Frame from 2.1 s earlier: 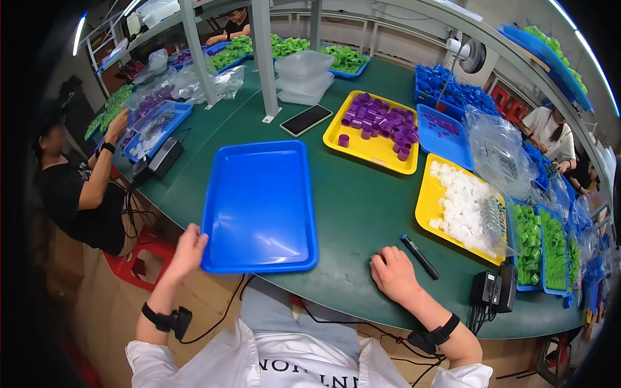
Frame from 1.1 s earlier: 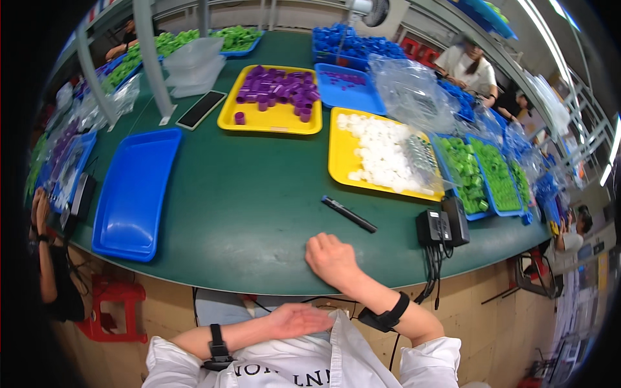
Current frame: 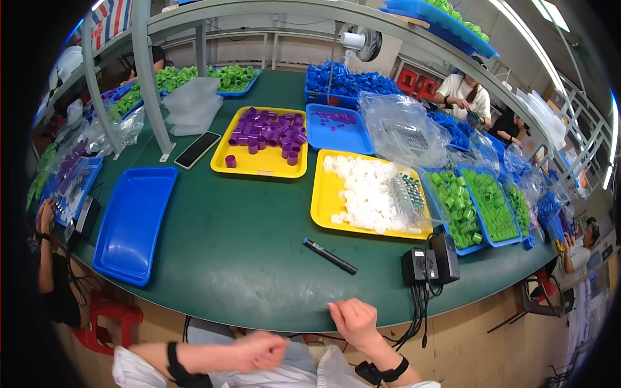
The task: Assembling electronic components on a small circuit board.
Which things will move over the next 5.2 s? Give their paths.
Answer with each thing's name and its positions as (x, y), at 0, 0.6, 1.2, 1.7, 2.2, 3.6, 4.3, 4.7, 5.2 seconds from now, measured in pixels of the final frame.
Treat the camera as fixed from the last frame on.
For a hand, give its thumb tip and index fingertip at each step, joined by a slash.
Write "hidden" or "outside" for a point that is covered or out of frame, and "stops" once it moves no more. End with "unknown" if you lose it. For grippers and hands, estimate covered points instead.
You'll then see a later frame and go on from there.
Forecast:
strip of green wired circuit boards: hidden hidden hidden hidden hidden (387, 170) (375, 193) (441, 280) (265, 228)
small white plastic cap: hidden hidden hidden hidden hidden hidden hidden (335, 205) (240, 219)
left hand: (286, 346)/(271, 351) (325, 133)/(323, 137) (326, 98)/(335, 111) (289, 124)/(265, 135) (240, 281)/(240, 278) (241, 194)/(238, 193) (332, 221)/(330, 214) (335, 206)/(331, 201) (236, 221)/(241, 208)
right hand: (325, 308)/(333, 312) (330, 306)/(338, 316) (334, 310)/(340, 316) (329, 311)/(337, 315) (432, 183)/(427, 179) (390, 171)/(382, 162) (383, 191)/(361, 194) (419, 284)/(408, 268) (268, 225)/(257, 228)

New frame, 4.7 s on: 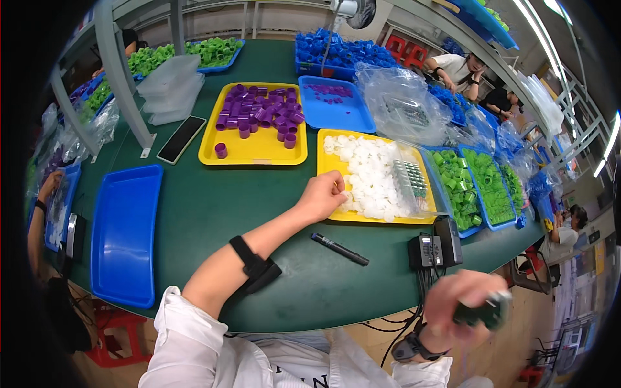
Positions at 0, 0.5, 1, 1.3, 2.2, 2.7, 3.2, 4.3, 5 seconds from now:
strip of green wired circuit boards: (480, 312) (278, 232) (261, 238) (266, 238) (261, 244) (275, 255) (300, 253) (310, 238) (278, 241)
round green circuit board with wires: hidden hidden hidden hidden hidden (259, 247) (225, 201) stops
small white plastic cap: (345, 195) (250, 226) (240, 229) (244, 237) (248, 242) (254, 247) hidden hidden hidden
small white plastic cap: hidden hidden hidden hidden hidden hidden hidden (307, 200) (264, 239)
left hand: (346, 197)/(341, 191) (246, 230)/(250, 214) (239, 236)/(251, 224) (241, 239)/(247, 225) (247, 249)/(246, 233) (253, 249)/(251, 241) (224, 204)/(218, 194) (307, 199)/(308, 193) (263, 245)/(260, 230)
right hand: (460, 313)/(454, 302) (283, 231)/(269, 233) (265, 249)/(255, 235) (273, 245)/(264, 237) (269, 248)/(271, 238) (266, 251)/(269, 246) (294, 252)/(298, 244) (315, 241)/(307, 228) (282, 245)/(287, 238)

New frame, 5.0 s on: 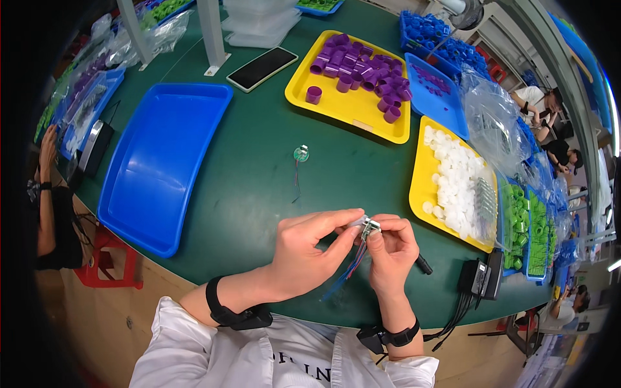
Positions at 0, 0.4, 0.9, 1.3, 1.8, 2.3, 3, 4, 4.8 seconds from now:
strip of green wired circuit boards: (369, 228) (368, 234) (383, 226) (385, 233) (419, 253) (406, 228) (378, 233) (373, 233) (367, 235)
round green circuit board with wires: hidden (357, 226) (285, 139) (285, 146) stops
small white plastic cap: hidden hidden hidden hidden hidden (382, 209) (367, 229) (365, 230) (357, 233)
left hand: (351, 228)/(356, 210) (349, 226)/(353, 214) (278, 144)/(278, 134) (275, 138)/(266, 123) (419, 201)/(423, 196) (381, 210)/(386, 194) (365, 231)/(374, 216) (361, 232)/(371, 224) (353, 236)/(357, 227)
right hand: (369, 233)/(376, 226) (358, 234)/(368, 226) (378, 226)/(384, 218) (377, 232)/(383, 222) (416, 254)/(426, 232) (411, 234)/(411, 218) (382, 238)/(377, 226) (374, 235)/(382, 231) (369, 240)/(373, 228)

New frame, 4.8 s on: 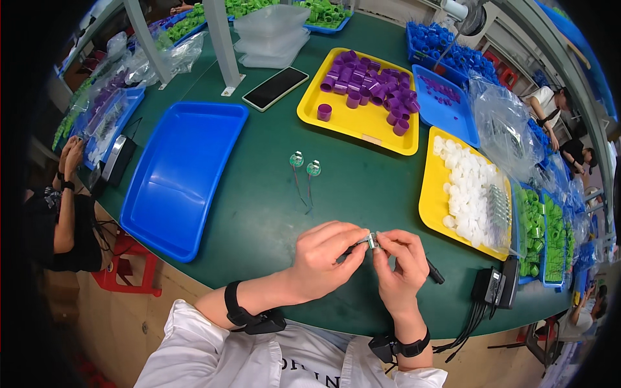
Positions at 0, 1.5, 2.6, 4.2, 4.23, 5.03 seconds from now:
round green circuit board with wires: (370, 241) (278, 149) stops
round green circuit board with wires: hidden (412, 260) (407, 273) (431, 239) (432, 238) (390, 241)
strip of green wired circuit boards: hidden hidden (458, 177) (377, 228) stops
left hand: (361, 243)/(363, 233) (498, 211)/(501, 208) (456, 171)/(457, 169) (436, 204)/(433, 203) (432, 208)/(430, 207) (374, 241)/(386, 228)
right hand: (377, 247)/(380, 235) (400, 255)/(421, 252) (404, 268)/(422, 263) (428, 243)/(435, 231) (433, 243)/(439, 231) (388, 248)/(397, 240)

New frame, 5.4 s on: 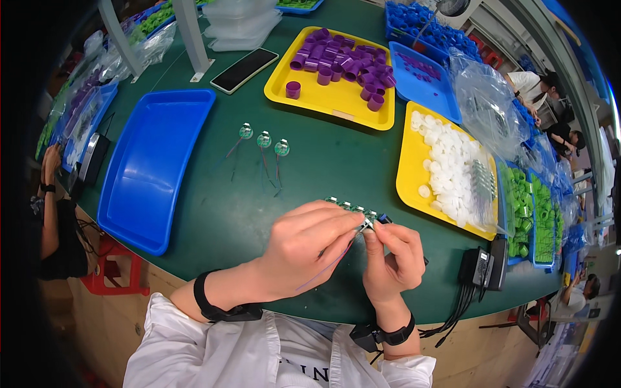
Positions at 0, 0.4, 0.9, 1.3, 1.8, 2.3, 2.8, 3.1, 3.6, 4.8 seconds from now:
round green circuit board with wires: (245, 132) (245, 132) (245, 132) (245, 132) (255, 135) (262, 137) stops
round green circuit board with wires: (367, 224) (347, 231) (225, 120) (230, 129) (244, 132) stops
strip of green wired circuit boards: (353, 208) (353, 208) (353, 208) (344, 208) (343, 208) (352, 207) (360, 219) (390, 248) (387, 219) (351, 228)
small white plastic cap: (424, 191) (424, 191) (424, 191) (424, 191) (424, 191) (424, 191) (424, 191) (420, 187) (413, 179) (331, 221)
left hand: (348, 231)/(359, 219) (338, 234)/(348, 216) (223, 125)/(221, 116) (226, 130)/(224, 123) (242, 136)/(237, 129) (203, 152)/(201, 128) (224, 163)/(236, 136) (409, 185)/(413, 177) (414, 189)/(421, 180) (324, 225)/(335, 213)
right hand: (366, 231)/(377, 225) (354, 241)/(360, 231) (372, 207)/(374, 200) (348, 218)/(354, 203) (346, 217)/(352, 207) (353, 215)/(362, 205) (356, 223)/(354, 210) (396, 255)/(388, 235) (397, 226)/(389, 208) (348, 237)/(352, 224)

